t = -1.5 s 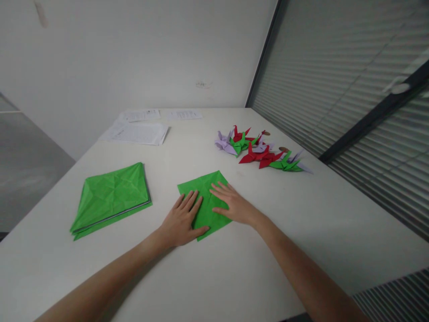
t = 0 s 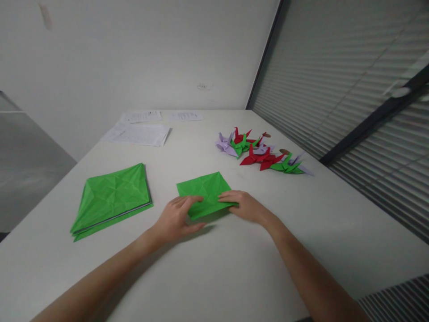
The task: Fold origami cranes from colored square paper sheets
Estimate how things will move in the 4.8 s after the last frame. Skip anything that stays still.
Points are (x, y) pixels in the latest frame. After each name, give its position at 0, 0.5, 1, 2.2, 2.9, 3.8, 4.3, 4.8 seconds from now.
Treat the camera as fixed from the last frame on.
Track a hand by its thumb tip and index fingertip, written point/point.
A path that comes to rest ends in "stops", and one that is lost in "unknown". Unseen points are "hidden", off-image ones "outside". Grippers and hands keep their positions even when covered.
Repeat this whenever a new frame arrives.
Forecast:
green square paper sheet: (206, 195) (210, 195) (211, 194) (213, 203) (228, 219) stops
left hand: (202, 219)/(203, 202) (193, 209)/(201, 204) (195, 206)/(194, 189) (203, 215)/(202, 208) (216, 261)/(224, 236) (216, 254)/(221, 232) (214, 243)/(218, 234) (215, 244)/(217, 237)
right hand: (230, 207)/(216, 202) (236, 201)/(229, 197) (237, 191)/(237, 198) (228, 192)/(235, 193) (228, 192)/(239, 193) stops

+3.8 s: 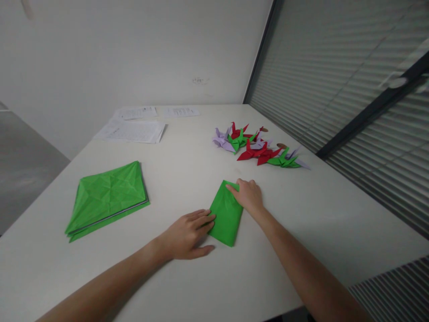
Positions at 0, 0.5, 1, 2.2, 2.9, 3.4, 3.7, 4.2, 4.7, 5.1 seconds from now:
left hand: (213, 249)/(218, 227) (211, 238)/(215, 229) (212, 240)/(214, 233) (204, 234)/(208, 235) (206, 237)/(210, 235) (217, 266)/(224, 238) (223, 280)/(233, 244) (234, 296)/(236, 247) stops

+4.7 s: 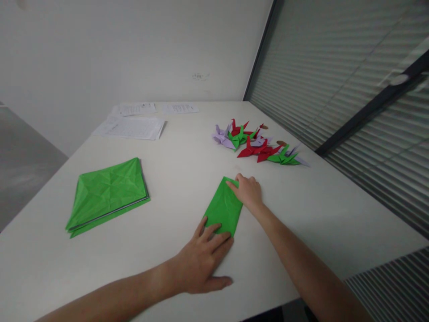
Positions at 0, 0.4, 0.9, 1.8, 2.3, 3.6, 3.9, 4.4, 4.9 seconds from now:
left hand: (232, 287)/(235, 241) (231, 287)/(235, 241) (231, 286)/(236, 243) (231, 286)/(236, 243) (231, 284)/(234, 242) (242, 236)/(243, 206) stops
right hand: (228, 182)/(236, 182) (228, 182)/(236, 182) (228, 182)/(236, 182) (228, 182)/(236, 182) (227, 182)/(236, 182) (227, 181)/(237, 182) (229, 178)/(240, 180) (247, 168)/(245, 186) (256, 164)/(247, 177)

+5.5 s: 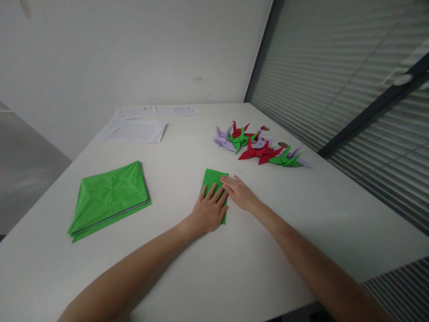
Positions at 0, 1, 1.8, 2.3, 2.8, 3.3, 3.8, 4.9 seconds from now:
green square paper sheet: (214, 192) (215, 193) (216, 197) (211, 193) (211, 188) (216, 180) (217, 181) (216, 186)
left hand: (229, 208)/(230, 191) (248, 251)/(237, 206) (262, 297)/(245, 231) (237, 225)/(228, 215) (217, 204)/(213, 204) (212, 187)/(213, 188) (211, 177)/(204, 171) (196, 164)/(195, 173)
right hand: (223, 184)/(217, 181) (216, 163)/(214, 152) (207, 164)/(207, 156) (216, 196)/(214, 193) (219, 196)/(217, 195) (224, 185)/(225, 172) (224, 185)/(227, 168) (225, 185)/(225, 189)

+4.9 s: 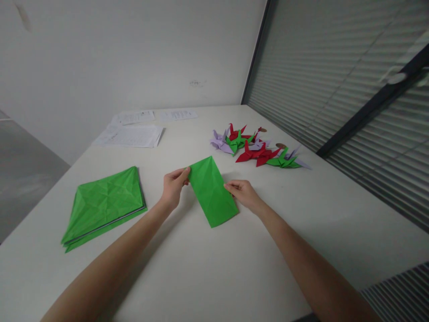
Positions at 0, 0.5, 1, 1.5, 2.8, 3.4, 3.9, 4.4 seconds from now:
green square paper sheet: (212, 191) (211, 179) (218, 177) (214, 171) (205, 187) (218, 188) (219, 191) (223, 195)
left hand: (192, 169)/(191, 178) (204, 182)/(201, 180) (212, 190)/(211, 189) (204, 184)/(200, 186) (217, 203)/(213, 189) (212, 202)/(223, 194) (212, 199)/(219, 199) (233, 237)/(225, 221)
right hand: (222, 189)/(222, 193) (230, 182)/(231, 178) (215, 189)/(216, 190) (226, 179)/(229, 187) (222, 185)/(226, 191) (230, 198)/(223, 185) (232, 201)/(226, 196) (231, 185)/(231, 190)

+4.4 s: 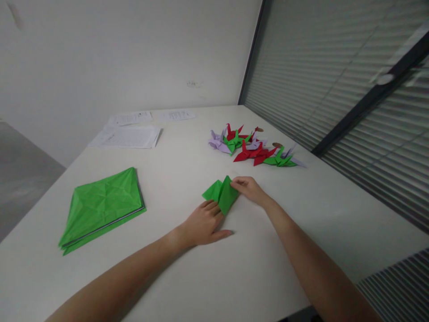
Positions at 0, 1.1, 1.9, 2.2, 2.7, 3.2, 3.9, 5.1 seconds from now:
green square paper sheet: (222, 194) (228, 199) stops
left hand: (232, 235)/(224, 220) (244, 256)/(239, 221) (244, 256)/(241, 221) (245, 251)/(240, 218) (241, 240)/(231, 213) stops

